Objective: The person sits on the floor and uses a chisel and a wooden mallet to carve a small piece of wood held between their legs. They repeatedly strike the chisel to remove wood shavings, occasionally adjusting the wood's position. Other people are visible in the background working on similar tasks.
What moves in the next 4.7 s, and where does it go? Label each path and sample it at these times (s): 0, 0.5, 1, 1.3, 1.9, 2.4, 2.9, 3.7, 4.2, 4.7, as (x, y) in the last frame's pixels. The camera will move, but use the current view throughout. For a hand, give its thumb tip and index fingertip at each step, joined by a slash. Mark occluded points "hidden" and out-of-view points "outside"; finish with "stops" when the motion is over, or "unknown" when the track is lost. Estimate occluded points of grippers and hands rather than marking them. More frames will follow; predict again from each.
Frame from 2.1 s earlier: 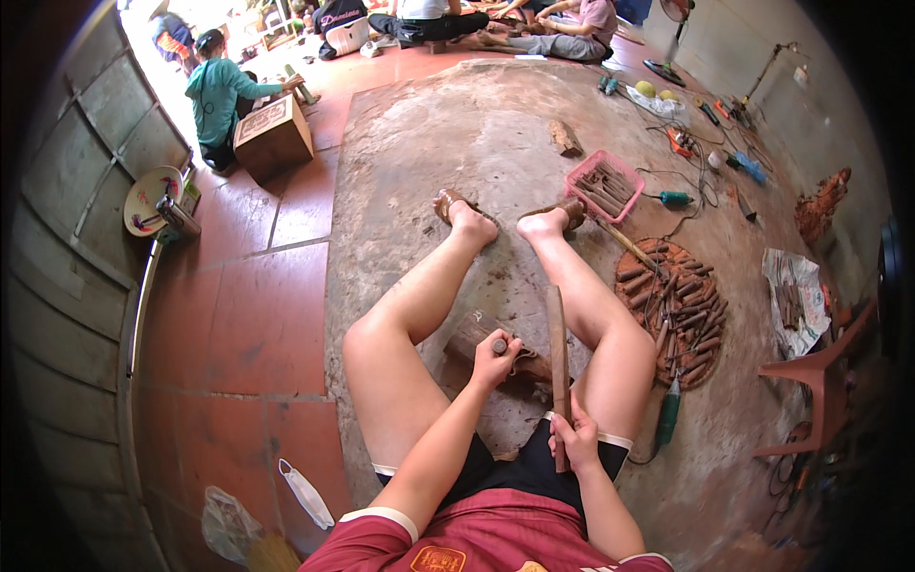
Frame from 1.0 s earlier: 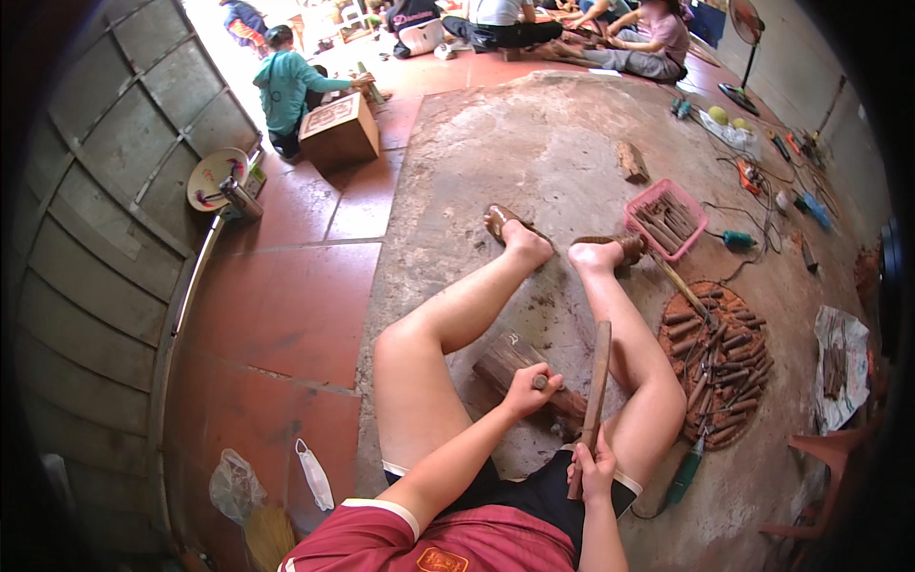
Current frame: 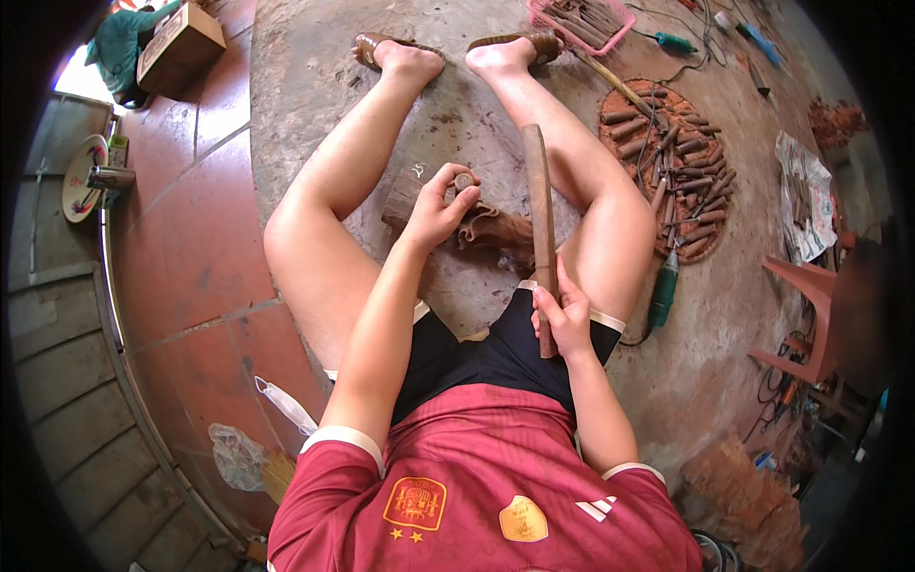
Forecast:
wooden-handled chisel: (463, 190) (450, 182) (456, 164) (466, 151) (447, 178) (447, 171) (450, 153) (454, 167) (463, 176) (446, 183)
left hand: (477, 190)/(471, 181) (466, 179)/(459, 174) (471, 157)/(468, 163) (483, 141)/(478, 150) (442, 145)/(454, 148) (455, 161)/(460, 169) (453, 136)/(457, 154) (462, 157)/(468, 166) (471, 170)/(472, 177) (470, 173)/(461, 185)

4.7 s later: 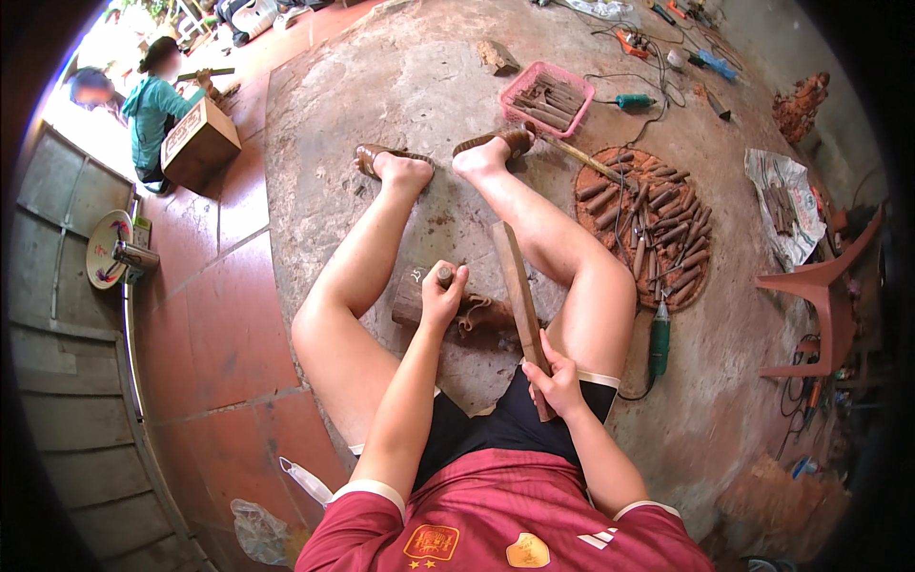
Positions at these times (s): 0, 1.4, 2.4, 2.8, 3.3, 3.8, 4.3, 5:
long flat wooden mallet: (525, 317) (486, 290) (520, 306) (480, 280) (483, 298) (488, 276) (483, 296) (484, 285)
left hand: (464, 268)/(458, 280) (461, 275)/(457, 268) (453, 285)/(449, 276) (457, 281)/(458, 271) (477, 280)/(482, 272) (478, 276)/(485, 263) (453, 291)/(454, 283) (471, 286)/(478, 273)
right hand: (525, 367)/(540, 331) (521, 371)/(529, 321) (527, 362)/(540, 323) (514, 366)/(524, 317) (524, 366)/(523, 316) (522, 359)/(528, 311) (526, 375)/(527, 325) (524, 373)/(527, 325)

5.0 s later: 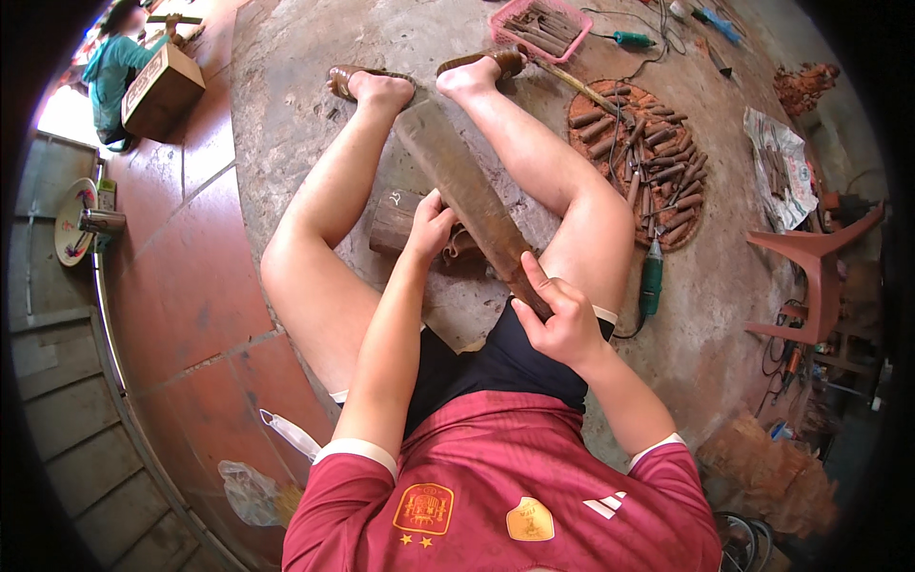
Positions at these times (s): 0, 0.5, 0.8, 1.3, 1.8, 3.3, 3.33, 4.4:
long flat wooden mallet: (476, 207) (483, 219) (490, 213) (480, 220) (468, 224) (482, 208) (481, 206) (517, 243)
wooden-handled chisel: (433, 207) (438, 207) (430, 212) (422, 215) (428, 213) (452, 205) (451, 205) (411, 201)
left hand: (457, 211)/(464, 198) (453, 215)/(452, 209) (445, 223)/(442, 217) (440, 220)/(438, 215) (446, 208)/(451, 204) (460, 212)/(468, 198) (461, 213)/(468, 199) (432, 203)/(426, 197)
right hand: (520, 306)/(524, 252) (528, 311)/(533, 257) (533, 314)/(544, 256) (527, 320)/(536, 263) (515, 316)/(520, 262) (510, 305)/(530, 253) (511, 305)/(528, 253) (533, 313)/(545, 273)

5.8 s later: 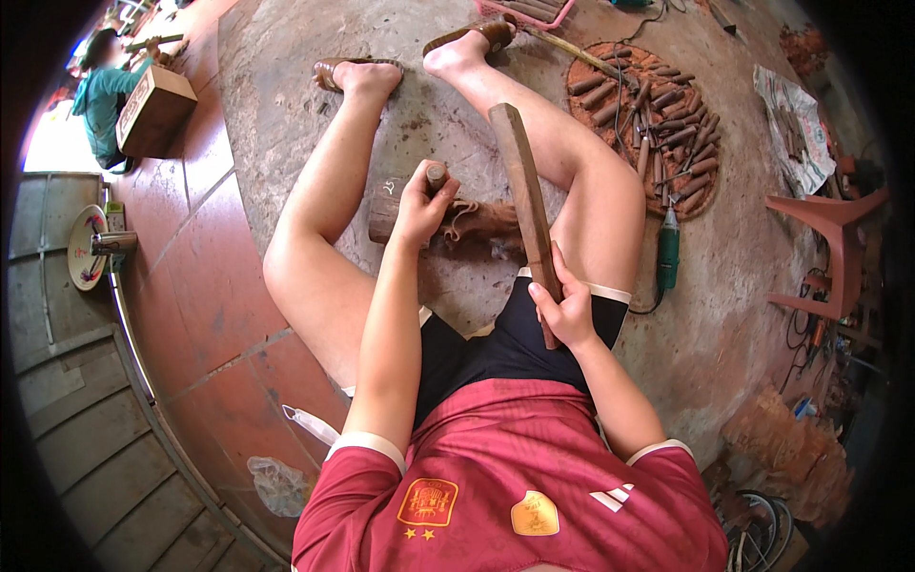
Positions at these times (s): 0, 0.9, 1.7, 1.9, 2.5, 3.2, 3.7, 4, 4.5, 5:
long flat wooden mallet: (530, 222) (529, 226) (525, 226) (524, 224) (523, 223) (523, 225) (562, 250) (661, 293) hidden hidden
wooden-handled chisel: (436, 182) (442, 179) (416, 181) (414, 187) (409, 191) (404, 200) (404, 226) (403, 231) (423, 225) (498, 268)
left hand: (457, 183)/(448, 180) (462, 179)/(453, 178) (437, 174)/(430, 173) (433, 179)/(426, 181) (424, 182)/(422, 183) (418, 190)/(414, 186) (428, 216)/(413, 200) (421, 215)/(410, 201) (451, 217)/(433, 198) (508, 272)/(517, 243)
right hand: (534, 288)/(551, 248) (532, 292)/(550, 251) (530, 291)/(548, 249) (530, 289)/(549, 245) (528, 286)/(547, 245) (523, 283)/(541, 243) (561, 330)/(585, 270) (636, 350)/(674, 318) (597, 369)/(617, 356) (775, 307)/(787, 294)

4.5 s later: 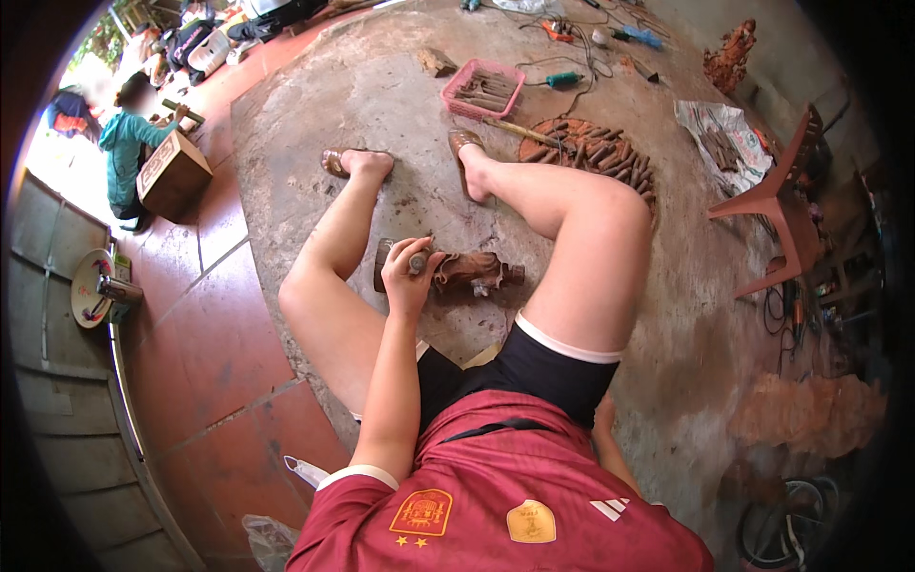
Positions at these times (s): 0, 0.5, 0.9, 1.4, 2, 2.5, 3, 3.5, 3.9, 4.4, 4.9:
wooden-handled chisel: (420, 262) (481, 290) (470, 157) (478, 129) (494, 113) (497, 126) (500, 123) (494, 124) (492, 129) (481, 177) (458, 241)
carved wooden figure with block base: (452, 270) (452, 270) (452, 270) (452, 270) (446, 262) (447, 273) (447, 266) (430, 252) (414, 243) (431, 266) (432, 258)
left hand: (441, 255)/(427, 240) (488, 295)/(493, 268) (491, 168)/(480, 136) (420, 297)/(412, 231) (416, 293)/(415, 238) (420, 303)/(419, 254) (416, 298)/(416, 256) (397, 266)/(386, 242) (400, 278)/(372, 241) (418, 302)/(397, 285) (433, 300)/(392, 265)
right hand: (587, 397)/(603, 383) (713, 264)/(723, 253) (514, 183)/(506, 161) (475, 141)/(485, 139) (485, 126)/(499, 128) (489, 138)/(495, 139) (491, 138)/(498, 137) (486, 138)/(491, 138) (485, 144)/(487, 142) (481, 190)/(474, 185) (451, 247)/(454, 239)

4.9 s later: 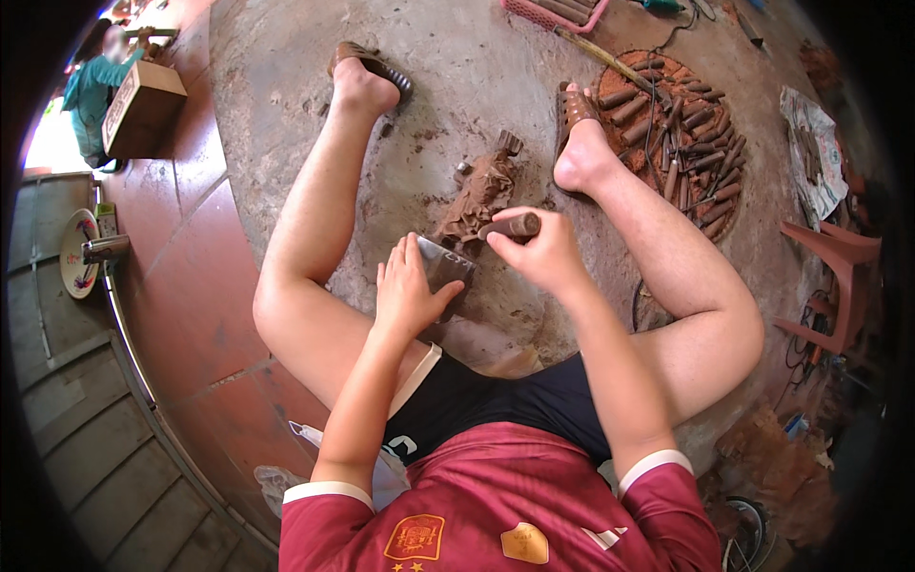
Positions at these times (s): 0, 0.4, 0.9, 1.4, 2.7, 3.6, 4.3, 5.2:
long flat wooden mallet: hidden hidden hidden hidden (614, 315) (581, 253) (539, 238) (569, 287)
wooden-handled chisel: (503, 229) (496, 271) (433, 249) (418, 233) (446, 219) (466, 234) (469, 216) hidden
left hand: (457, 287)/(405, 233) (480, 288)/(492, 252) (448, 236)/(428, 234) (437, 222)/(432, 214) (460, 212)/(455, 212) (485, 229)/(481, 227) (484, 222)/(477, 217) (508, 292)/(499, 283)
right hand: (493, 239)/(498, 223) (484, 273)/(484, 249) (685, 343)/(704, 309) (689, 288)/(697, 292) (633, 299)/(634, 251) (556, 353)/(565, 326) (545, 344)/(564, 316) (634, 313)/(649, 302)

